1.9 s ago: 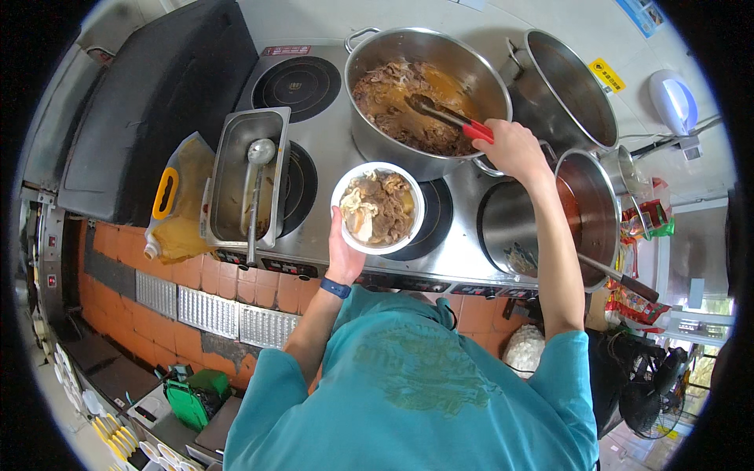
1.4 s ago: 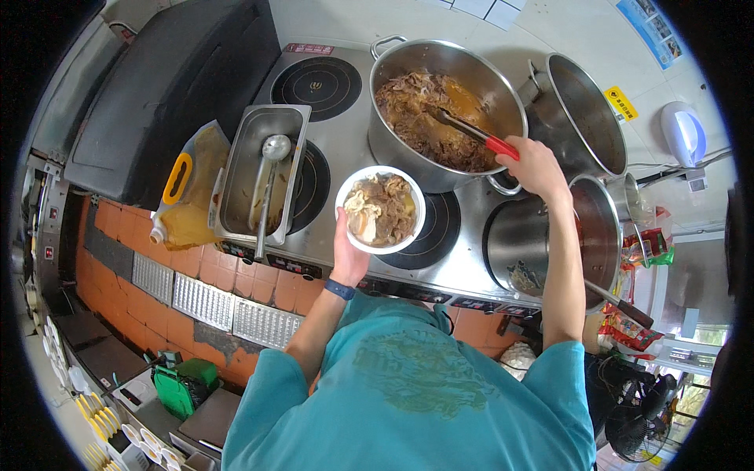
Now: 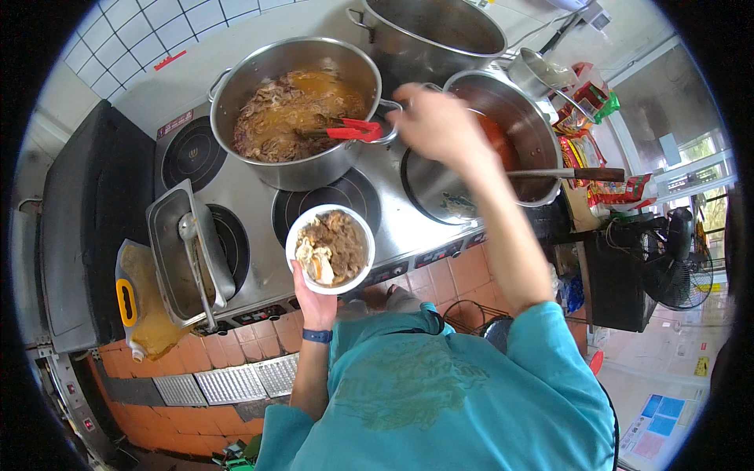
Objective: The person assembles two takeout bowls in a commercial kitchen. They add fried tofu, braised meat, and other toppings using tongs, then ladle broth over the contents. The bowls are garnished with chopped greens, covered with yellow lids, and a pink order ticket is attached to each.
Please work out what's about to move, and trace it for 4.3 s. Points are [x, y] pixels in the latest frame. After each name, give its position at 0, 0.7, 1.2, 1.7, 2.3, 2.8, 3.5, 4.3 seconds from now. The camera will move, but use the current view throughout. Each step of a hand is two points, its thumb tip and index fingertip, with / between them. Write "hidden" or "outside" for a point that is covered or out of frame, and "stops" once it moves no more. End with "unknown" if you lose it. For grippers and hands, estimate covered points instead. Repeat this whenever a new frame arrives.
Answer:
white bowl of braised meat and egg: [330, 248] [404, 228] [419, 229] [427, 223] [438, 216] [434, 215] [428, 212] [436, 230]
long metal ladle: [548, 173] [537, 176] [564, 176] [572, 184] [574, 199] [561, 188] [565, 180] [547, 164]
left hand: [291, 262]/[308, 242] [360, 242]/[374, 220] [382, 244]/[389, 219] unknown
right hand: [406, 116]/[415, 106] [582, 194]/[585, 192] [623, 227]/[618, 223] [642, 254]/[633, 238] [656, 283]/[655, 250] [656, 278]/[660, 242] [651, 264]/[653, 242] [610, 205]/[608, 183]

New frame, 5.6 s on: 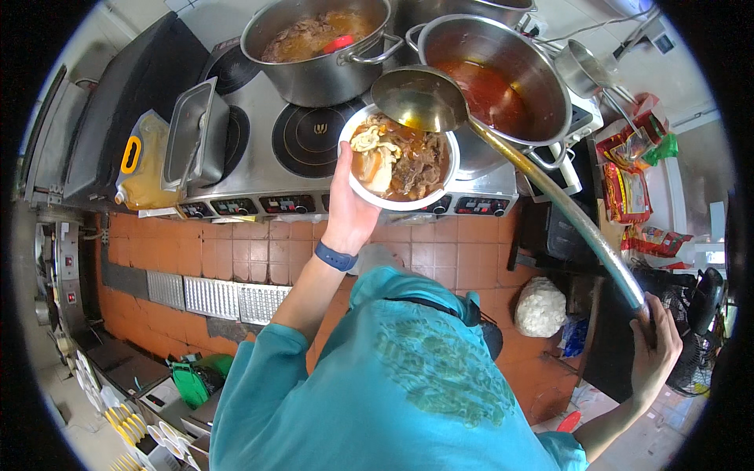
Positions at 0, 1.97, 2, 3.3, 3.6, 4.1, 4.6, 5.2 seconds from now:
white bowl of braised meat and egg: [398, 157] [425, 326] [427, 334] [389, 464] [387, 461] [387, 460] [384, 454] [410, 461]
long metal ladle: [542, 183] [511, 176] [511, 176] hidden hidden hidden hidden hidden
left hand: [342, 143]/[369, 132] [441, 291]/[446, 303] [442, 301]/[447, 313] [413, 468]/[406, 459] [407, 466]/[403, 458] [413, 461]/[406, 453] [426, 463]/[420, 455] [450, 452]/[445, 449]
right hand: [639, 326]/[651, 295] [414, 355]/[415, 349] [414, 362]/[415, 357] [369, 448]/[369, 447] [370, 443]/[370, 443] [370, 442]/[370, 440] [370, 444]/[363, 443] [393, 453]/[390, 456]

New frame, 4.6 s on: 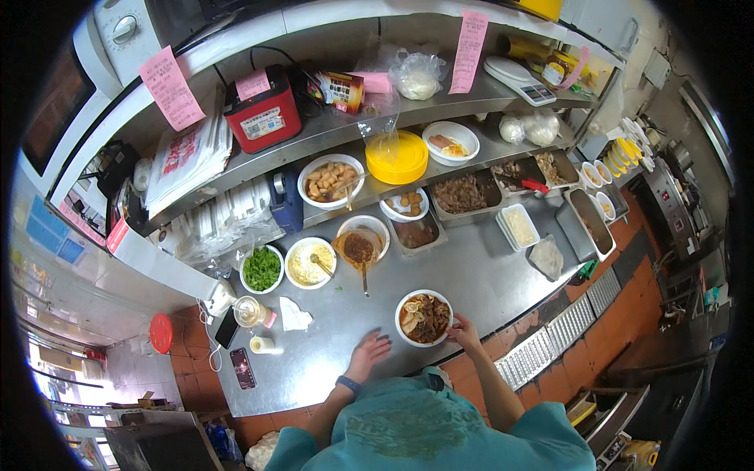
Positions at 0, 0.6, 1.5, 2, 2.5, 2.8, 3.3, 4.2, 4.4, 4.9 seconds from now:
white bowl of braised meat and egg: [424, 318] [391, 324] [342, 333] stops
small metal spoon: [322, 265] [322, 265] [318, 262] [326, 259] [321, 278] [333, 260] [323, 281] [322, 280] [325, 283] [363, 330]
left hand: [373, 337]/[379, 331] [356, 371]/[358, 364] [310, 302]/[308, 296] [317, 289]/[310, 284] [314, 288]/[309, 282] [313, 287]/[311, 282] [320, 288]/[317, 286] [320, 293]/[316, 287] [318, 293]/[316, 287] [283, 323]/[289, 319]
right hand: [447, 328]/[449, 317] [417, 329]/[413, 313] [331, 271]/[330, 263] [338, 265]/[337, 258] [333, 276]/[327, 273] [346, 268]/[342, 265] [326, 285]/[330, 283] [330, 283]/[331, 283] [336, 285]/[334, 285] [378, 338]/[375, 329]

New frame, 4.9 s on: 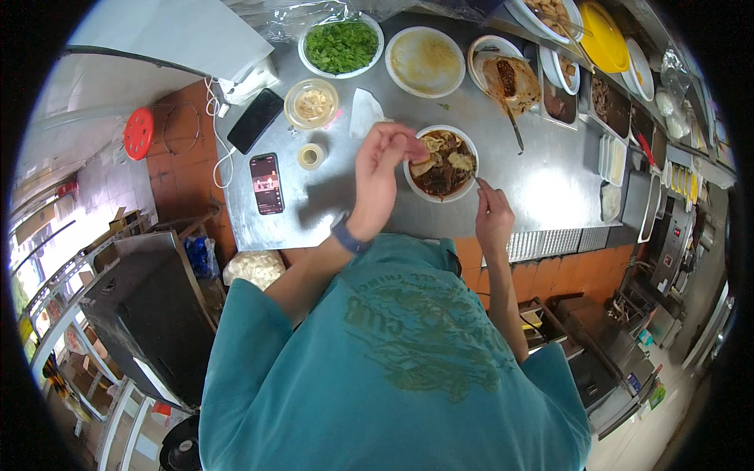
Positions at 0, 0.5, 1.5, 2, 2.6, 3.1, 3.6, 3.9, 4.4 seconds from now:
white bowl of braised meat and egg: [441, 164] [441, 164] [441, 164] [441, 164] [444, 167] [454, 177] stops
small metal spoon: [470, 173] [433, 77] stops
handful of chopped greens: hidden hidden [448, 118] [441, 154] [441, 154] [441, 154] hidden hidden hidden
yellow plastic lid: [606, 34] [606, 34] [606, 34] [606, 34] [586, 25] [624, 34] [455, 172] [443, 168] [443, 171]
left hand: [401, 140]/[409, 135] outside [277, 296]/[313, 318] [384, 174]/[385, 164] [401, 177]/[391, 161] [403, 183]/[392, 172] [395, 169]/[392, 158] [402, 168]/[396, 154] [424, 136]/[421, 134]
right hand: [485, 191]/[485, 179] [442, 82]/[444, 68] [440, 120]/[444, 104] [469, 174]/[469, 156] [590, 44]/[593, 37] [638, 62]/[642, 53] [489, 179]/[484, 169] [476, 166]/[475, 159] [449, 135]/[446, 133]

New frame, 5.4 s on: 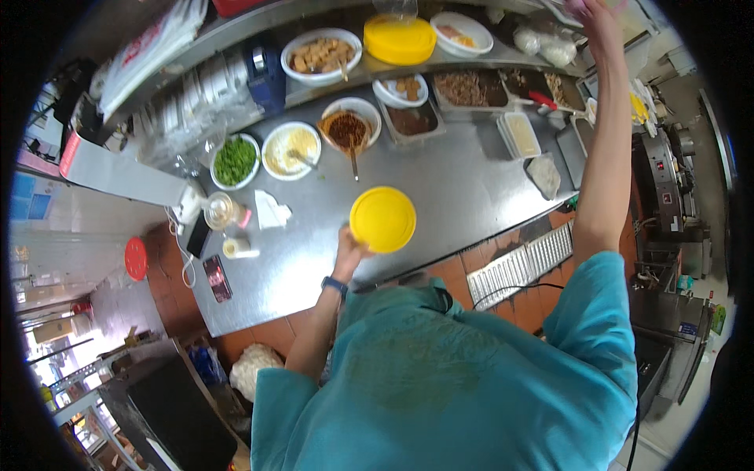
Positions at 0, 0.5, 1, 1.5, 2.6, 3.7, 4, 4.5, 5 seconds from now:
white bowl of braised meat and egg: [383, 221] [449, 198] [480, 184] stops
yellow plastic lid: [383, 219] [447, 197] [482, 182] stops
pink order ticket: [580, 8] [469, 208] [486, 208] [510, 208] hidden hidden [506, 206] stops
pink order ticket: hidden hidden outside outside [235, 173] [389, 81] outside outside outside
left hand: [367, 243]/[358, 228] [420, 207]/[415, 192] [323, 52]/[316, 38] outside [227, 156]/[240, 143] [374, 189]/[378, 162] [377, 214]/[385, 198] outside [473, 57]/[484, 72]
right hand: [580, 2]/outside [462, 203]/[473, 198] [476, 189]/[475, 186] [481, 165]/[478, 169] [269, 72]/[277, 78] outside/[381, 12] outside outside [544, 171]/[540, 175]

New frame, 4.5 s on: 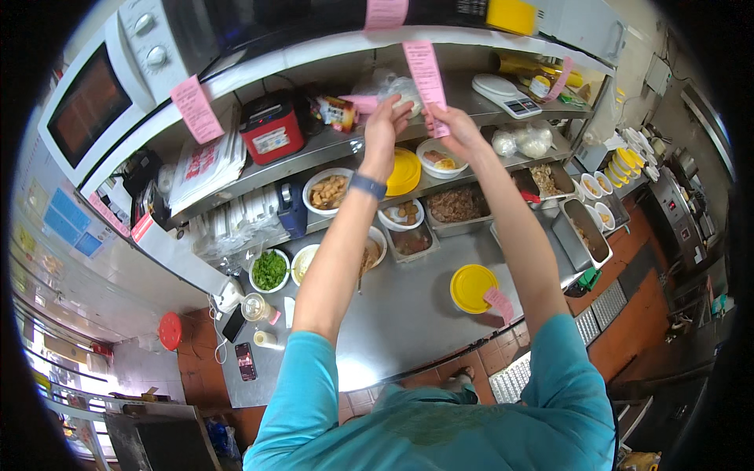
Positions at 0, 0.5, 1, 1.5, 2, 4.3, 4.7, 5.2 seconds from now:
pink order ticket: [426, 87] [410, 93] stops
white bowl of fried tofu: [604, 217] [604, 217] [604, 217] [597, 216] [579, 214] [551, 257] stops
red-handled serving tongs: [530, 197] [530, 197] [530, 197] [530, 197] [530, 197] [611, 210] [599, 244] [600, 242]
left hand: [385, 103]/[401, 99] [439, 183]/[449, 194] [599, 265]/[594, 280] [594, 223]/[598, 227] [576, 219]/[578, 223] [545, 273]/[530, 259] [546, 273]/[533, 257] [548, 266]/[534, 249]
right hand: [431, 105]/[423, 110] [517, 266]/[515, 270] [636, 379]/[629, 385] [606, 376]/[608, 373] [617, 356]/[618, 354] [620, 244]/[618, 241] [605, 259]/[607, 260] [616, 261]/[612, 264]

